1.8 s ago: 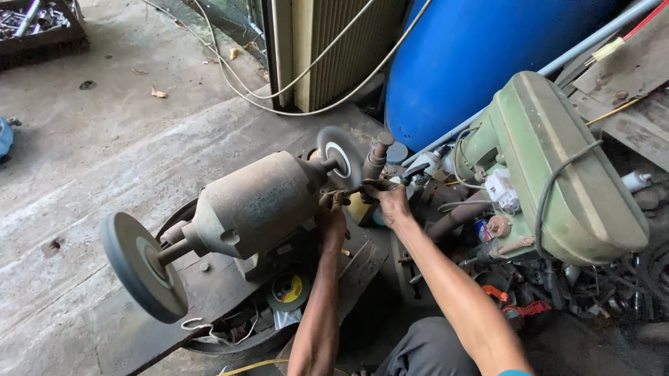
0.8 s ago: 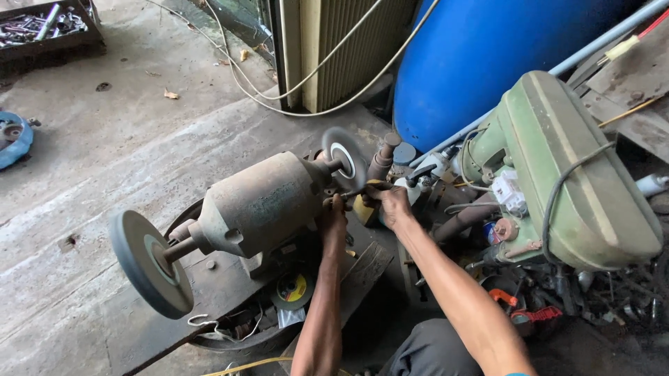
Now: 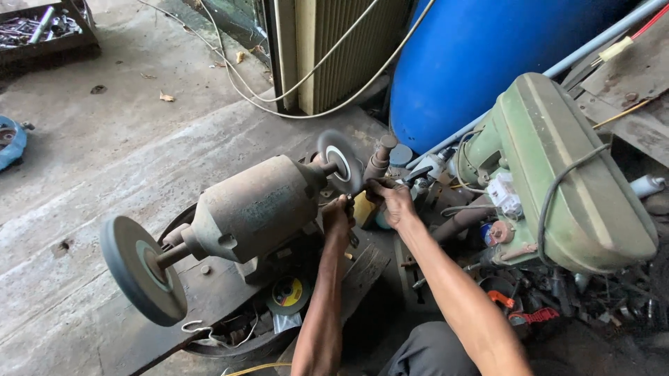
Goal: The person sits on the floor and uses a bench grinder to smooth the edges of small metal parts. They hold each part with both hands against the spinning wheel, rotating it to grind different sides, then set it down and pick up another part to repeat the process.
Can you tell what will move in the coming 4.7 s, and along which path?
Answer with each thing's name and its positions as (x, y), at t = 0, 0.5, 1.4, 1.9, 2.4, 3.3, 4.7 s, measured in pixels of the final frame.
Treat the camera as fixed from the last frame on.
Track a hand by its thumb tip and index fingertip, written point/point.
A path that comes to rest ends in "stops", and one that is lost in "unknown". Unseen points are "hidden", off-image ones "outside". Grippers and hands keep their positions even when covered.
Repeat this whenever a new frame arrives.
slim metal lever: (358, 191) (355, 194) (362, 192) (353, 195) (350, 195) (357, 193) (358, 227)
left hand: (342, 197)/(351, 204) (337, 200)/(351, 208) (347, 199)/(360, 208) (332, 202)/(347, 207) (331, 201)/(343, 210) (340, 199)/(350, 207) (361, 228)/(368, 239)
right hand: (368, 181)/(372, 178) (364, 184)/(368, 182) (376, 181)/(378, 182) (365, 187)/(366, 186) (361, 186)/(365, 186) (368, 184)/(371, 186) (353, 226)/(353, 227)

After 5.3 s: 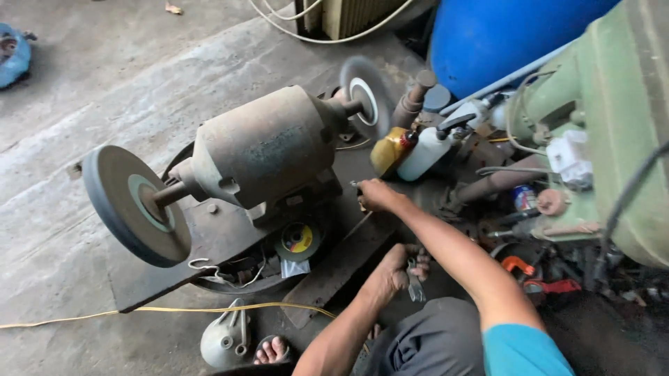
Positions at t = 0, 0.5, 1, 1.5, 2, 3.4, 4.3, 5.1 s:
slim metal lever: (414, 282) hidden hidden hidden hidden hidden hidden outside
short metal pin: (355, 185) (348, 189) (340, 194) (377, 162) (379, 161) (390, 166) hidden outside
left hand: (425, 250)/(423, 254) (326, 245)/(330, 251) (341, 217)/(351, 225) (371, 176)/(368, 168) (374, 169)/(373, 161) (391, 182)/(390, 180) outside outside/(186, 349)
right hand: (359, 199)/(361, 196) (363, 170)/(362, 173) (329, 212)/(338, 217) (368, 179)/(371, 165) (378, 177)/(377, 170) (412, 183)/(406, 193) (300, 334)/(298, 321) (314, 339)/(305, 324)

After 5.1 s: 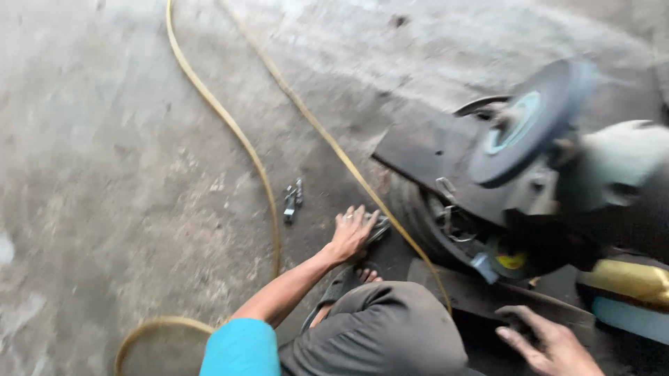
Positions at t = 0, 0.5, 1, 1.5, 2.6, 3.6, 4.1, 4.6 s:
round metal brake hub cover: (371, 228) (396, 263) (636, 320) (651, 288) (655, 275) outside outside (663, 305)
left hand: (361, 256)/(376, 213) (425, 260)/(453, 280) outside outside outside outside outside outside
right hand: (503, 336)/(499, 316) outside/(607, 365) outside outside outside outside outside outside

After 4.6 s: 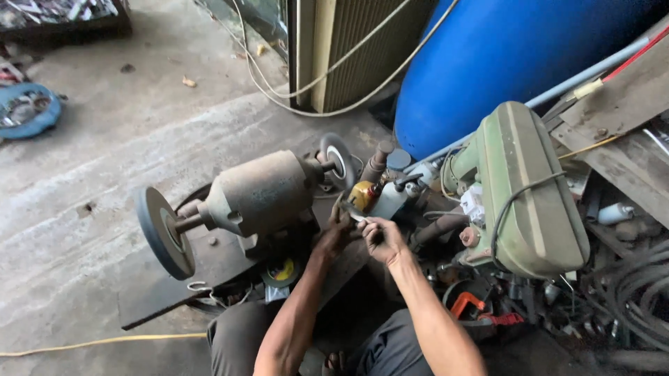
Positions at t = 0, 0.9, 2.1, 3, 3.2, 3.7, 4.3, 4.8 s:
left hand: (352, 209)/(343, 195) (349, 200)/(348, 196) (349, 193)/(345, 193) (349, 197)/(338, 190) (346, 194)/(340, 195) (338, 195)/(344, 205) (353, 202)/(339, 187) (346, 192)/(347, 196)
right hand: (368, 217)/(363, 220) (363, 220)/(369, 208) (348, 215)/(359, 210) (349, 214)/(360, 200) (349, 211)/(360, 198) (345, 203)/(361, 186) (358, 218)/(370, 207) (353, 215)/(364, 208)

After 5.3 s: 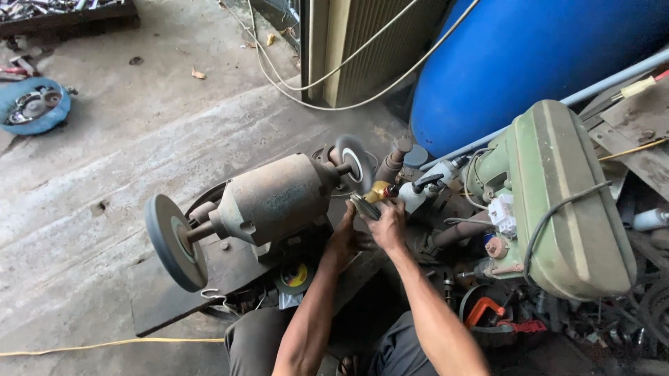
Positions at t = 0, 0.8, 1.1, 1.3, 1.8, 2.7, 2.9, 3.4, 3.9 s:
round metal brake hub cover: (367, 208) (379, 207) (372, 204) (369, 209) (373, 209) (368, 219) (373, 211) (373, 194) (372, 191)
left hand: (355, 197)/(355, 203) (366, 198)/(364, 196) (362, 198)/(370, 204) (359, 202)/(366, 199) (370, 209)/(356, 197) (351, 198)/(366, 200) (349, 200)/(361, 197) (360, 192)/(357, 179) (363, 193)/(355, 180)
right hand: (359, 215)/(370, 207) (373, 214)/(387, 195) (368, 210)/(386, 188) (363, 217)/(379, 192) (373, 224)/(382, 216) (381, 187)/(385, 205) (375, 193)/(379, 202) (389, 187)/(384, 195) (389, 181)/(388, 189)

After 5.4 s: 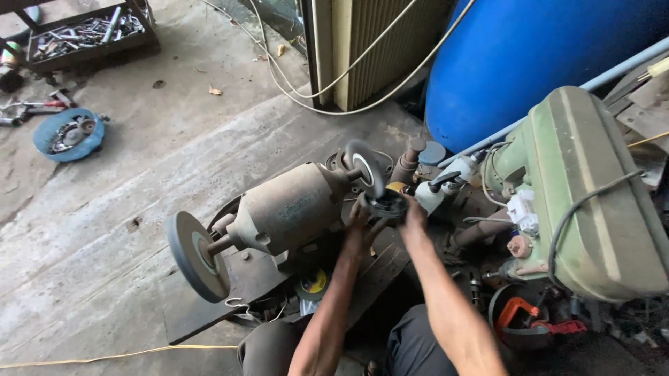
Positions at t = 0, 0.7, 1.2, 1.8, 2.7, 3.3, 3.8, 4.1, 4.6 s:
round metal brake hub cover: (386, 205) (366, 205) (386, 221) (375, 206) (382, 193) (384, 188) (395, 200) (395, 204) (396, 211)
left hand: (358, 201)/(360, 193) (345, 198)/(358, 196) (358, 210)/(373, 206) (355, 201)/(357, 203) (352, 186)/(357, 197) (357, 199)/(357, 197) (370, 207)/(375, 220) (365, 213)/(372, 219) (360, 219)/(367, 229)
right hand: (394, 188)/(402, 193) (397, 186)/(393, 192) (405, 192)/(402, 200) (385, 181)/(381, 189) (404, 168)/(385, 168) (406, 168)/(385, 166) (414, 179)/(395, 180) (420, 187)/(395, 185) (416, 191)/(398, 190)

